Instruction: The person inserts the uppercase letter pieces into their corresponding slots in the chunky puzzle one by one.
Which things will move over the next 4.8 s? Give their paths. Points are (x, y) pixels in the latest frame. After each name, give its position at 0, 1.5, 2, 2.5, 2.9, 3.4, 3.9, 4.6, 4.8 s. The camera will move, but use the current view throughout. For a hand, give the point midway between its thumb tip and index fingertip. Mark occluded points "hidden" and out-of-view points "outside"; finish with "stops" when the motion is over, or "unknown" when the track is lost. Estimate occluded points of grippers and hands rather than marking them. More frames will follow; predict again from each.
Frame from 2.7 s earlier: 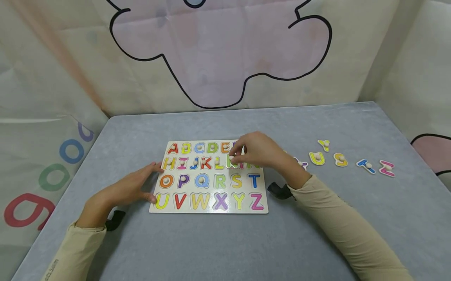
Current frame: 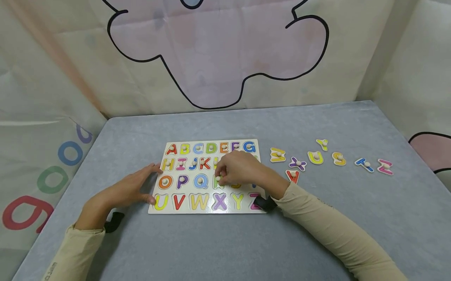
yellow letter S piece: (339, 158) (339, 158) (339, 159) (337, 157) (331, 152) (312, 151) (286, 150) (256, 162) (251, 165)
right hand: (221, 182) (334, 145) (346, 158) (342, 157) (337, 153) (317, 154) (290, 152) (260, 164) (255, 169)

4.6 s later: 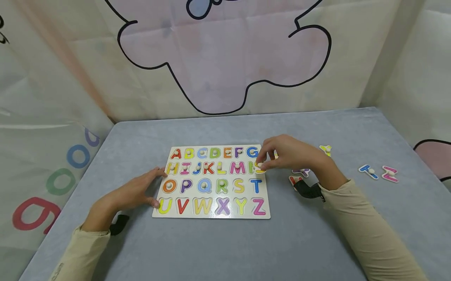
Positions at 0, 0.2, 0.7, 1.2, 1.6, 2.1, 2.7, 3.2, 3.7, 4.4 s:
yellow letter S piece: (259, 167) (254, 170) (243, 181) (238, 185) stops
right hand: (263, 168) (258, 173) (247, 182) (241, 189) (240, 189) (255, 168) (289, 143) (320, 127) (363, 129) (372, 172)

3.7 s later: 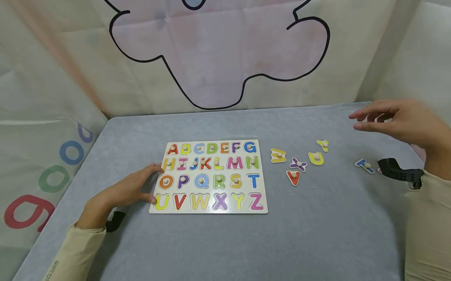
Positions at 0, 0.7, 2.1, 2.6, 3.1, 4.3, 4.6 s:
blue letter T piece: (364, 165) (364, 165) (323, 144) (291, 156) (271, 159) (253, 178) (253, 179)
right hand: (362, 123) (370, 167) (329, 148) (295, 160) (275, 165) (256, 183) (257, 183)

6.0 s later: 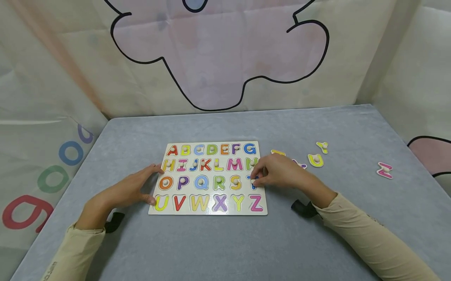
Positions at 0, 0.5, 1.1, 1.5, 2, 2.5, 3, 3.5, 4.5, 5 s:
yellow letter U piece: (316, 160) (316, 160) (316, 160) (316, 160) (316, 160) (315, 159) (306, 154) (278, 151) (196, 178) (175, 198)
right hand: (257, 184) (261, 179) (290, 151) (325, 138) (323, 160) (320, 161) (311, 155) (282, 152) (197, 179) (174, 199)

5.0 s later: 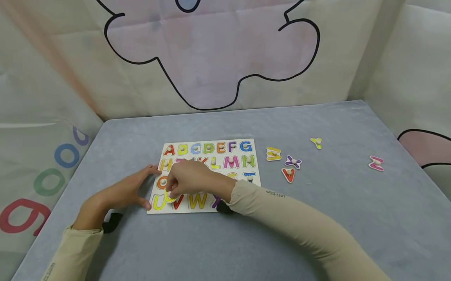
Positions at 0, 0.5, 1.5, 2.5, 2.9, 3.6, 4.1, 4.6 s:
yellow letter U piece: (171, 197) (159, 203) stops
red letter V piece: (288, 175) (288, 175) (288, 175) (288, 175) (288, 175) (288, 175) (287, 174) (286, 165)
right hand: (171, 197) (160, 205) (160, 205) (172, 194) (233, 169) (293, 170) (293, 175) (291, 166)

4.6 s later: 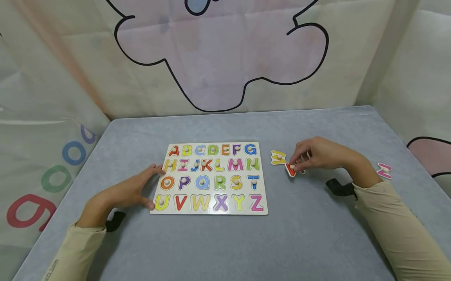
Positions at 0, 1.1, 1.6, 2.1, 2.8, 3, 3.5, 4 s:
red letter V piece: (291, 169) (276, 163) (251, 170) (217, 179) (180, 201) stops
right hand: (296, 170) (280, 164) (254, 171) (219, 180) (180, 199) stops

